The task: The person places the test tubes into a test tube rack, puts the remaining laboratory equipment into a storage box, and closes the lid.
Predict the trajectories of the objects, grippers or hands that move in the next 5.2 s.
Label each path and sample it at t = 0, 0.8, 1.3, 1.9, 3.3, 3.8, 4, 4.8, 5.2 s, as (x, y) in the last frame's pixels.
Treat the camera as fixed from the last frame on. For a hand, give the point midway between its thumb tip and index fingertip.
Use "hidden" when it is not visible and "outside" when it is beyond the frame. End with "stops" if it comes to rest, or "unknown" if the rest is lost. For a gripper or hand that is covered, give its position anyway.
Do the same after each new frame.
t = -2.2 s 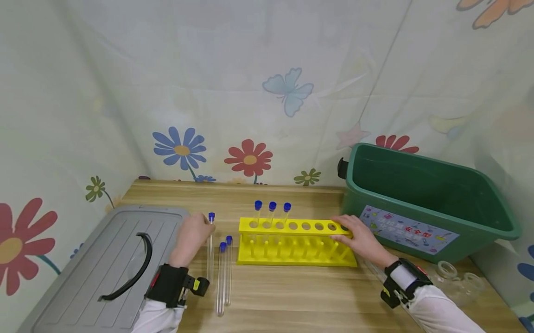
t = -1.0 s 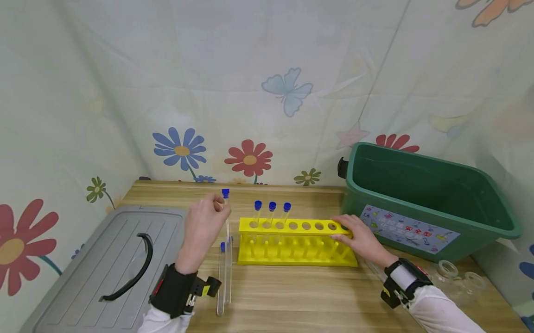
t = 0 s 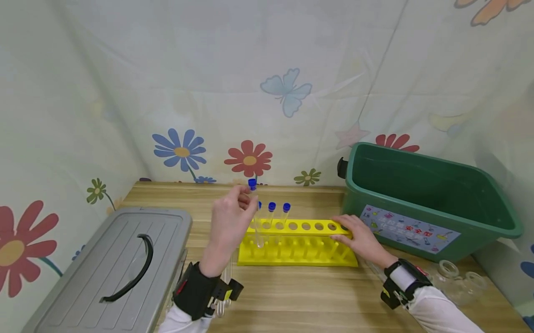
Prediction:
clear test tube with blue cap: (256, 215) (274, 214) (282, 212) (290, 213) (295, 222) (295, 222) (295, 223) (294, 227) (294, 227)
left hand: (259, 195) (278, 199) (286, 202) (295, 205) (301, 215) (300, 217) (298, 220) (244, 220) (227, 237)

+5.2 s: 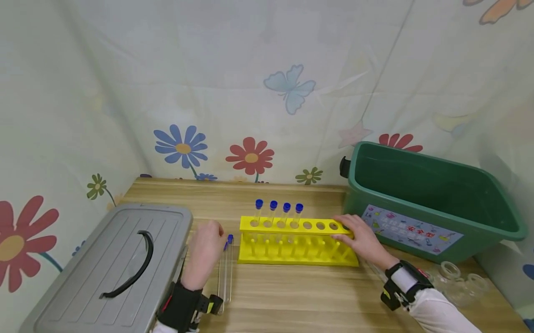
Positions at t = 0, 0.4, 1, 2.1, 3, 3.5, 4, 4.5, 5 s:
clear test tube with blue cap: (221, 278) (221, 278) (222, 279) (220, 278) (214, 271) (217, 258) (231, 242) (255, 231) (285, 221)
left hand: (228, 235) (226, 244) (227, 245) (225, 247) (218, 243) (223, 225) (234, 211) (256, 206) (283, 205)

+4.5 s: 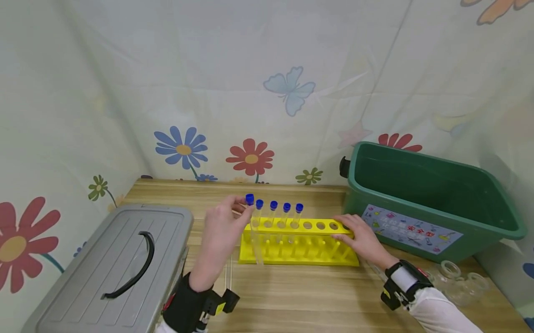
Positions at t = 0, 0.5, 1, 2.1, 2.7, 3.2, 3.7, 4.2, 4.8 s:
clear test tube with blue cap: (255, 230) (284, 220) (302, 213) (309, 218) (309, 221) (310, 222) stops
left hand: (256, 206) (283, 205) (302, 206) (317, 208) (318, 209) (318, 211) (314, 220) (303, 223) (249, 214)

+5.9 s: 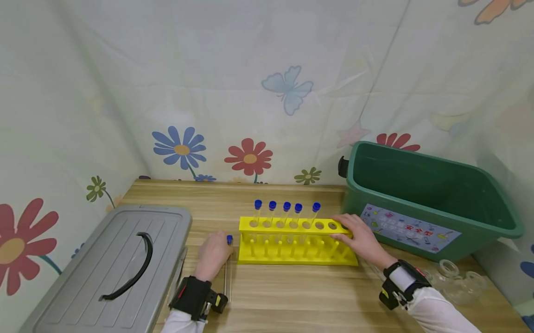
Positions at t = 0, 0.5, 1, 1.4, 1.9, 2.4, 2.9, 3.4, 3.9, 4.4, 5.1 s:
clear test tube with blue cap: (228, 272) (226, 271) (227, 263) (236, 248) (236, 239) (254, 225) (289, 216) (314, 212) (319, 213) (322, 218) (323, 219)
left hand: (234, 246) (233, 245) (231, 241) (233, 227) (235, 216) (253, 205) (286, 201) (313, 203) (320, 207) (327, 210) (328, 211)

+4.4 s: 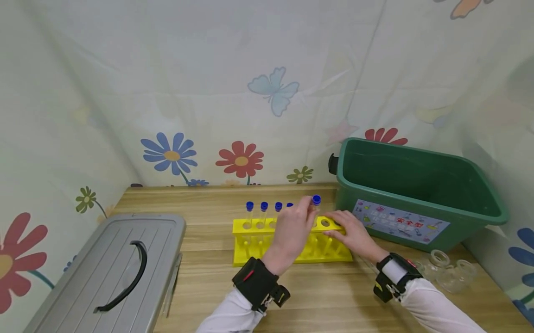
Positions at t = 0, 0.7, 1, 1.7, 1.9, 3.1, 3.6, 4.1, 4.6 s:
clear test tube with blue cap: (290, 206) (290, 206) (290, 206) (290, 206) (290, 206) (290, 206) (266, 223) (246, 214) (230, 206)
clear test tube with blue cap: (301, 224) (301, 224) (301, 224) (301, 224) (301, 224) (301, 224) (286, 221) (268, 213) (252, 206)
clear test tube with blue cap: (313, 216) (315, 217) (315, 219) (317, 219) (313, 223) (313, 223) (299, 222) (280, 216) (262, 210)
yellow test tube rack: (290, 240) (290, 240) (290, 240) (290, 240) (290, 240) (290, 240) (277, 236) (261, 227) (246, 221)
left hand: (319, 208) (321, 209) (321, 209) (320, 216) (318, 220) (290, 239) (277, 234) (259, 223) (241, 218)
right hand: (325, 221) (325, 221) (325, 222) (325, 221) (325, 221) (322, 222) (312, 221) (308, 218) (297, 219)

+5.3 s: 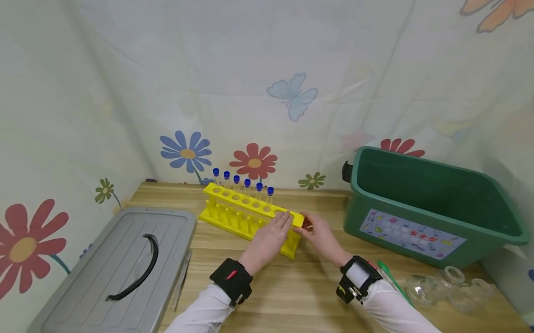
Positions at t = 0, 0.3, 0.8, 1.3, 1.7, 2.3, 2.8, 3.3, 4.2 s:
clear test tube with blue cap: (246, 202) (241, 197) (231, 192) (220, 188) (212, 186) (199, 183) (187, 181) (177, 181) (167, 180)
clear test tube with blue cap: (256, 205) (251, 201) (240, 195) (228, 191) (220, 188) (208, 184) (196, 182) (187, 182) (176, 181)
clear test tube with blue cap: (267, 209) (262, 203) (253, 197) (243, 192) (235, 190) (222, 186) (209, 184) (199, 183) (189, 182)
yellow test tube rack: (251, 219) (246, 214) (238, 207) (227, 203) (219, 201) (206, 197) (194, 194) (184, 193) (174, 192)
green plastic storage box: (431, 209) (431, 209) (431, 209) (431, 209) (430, 209) (429, 208) (404, 202) (377, 199) (317, 203)
left hand: (292, 224) (287, 217) (278, 208) (266, 202) (259, 198) (246, 194) (235, 191) (226, 189) (216, 187)
right hand: (299, 220) (309, 219) (337, 210) (390, 204) (399, 210) (401, 209) (384, 208) (358, 211) (306, 225)

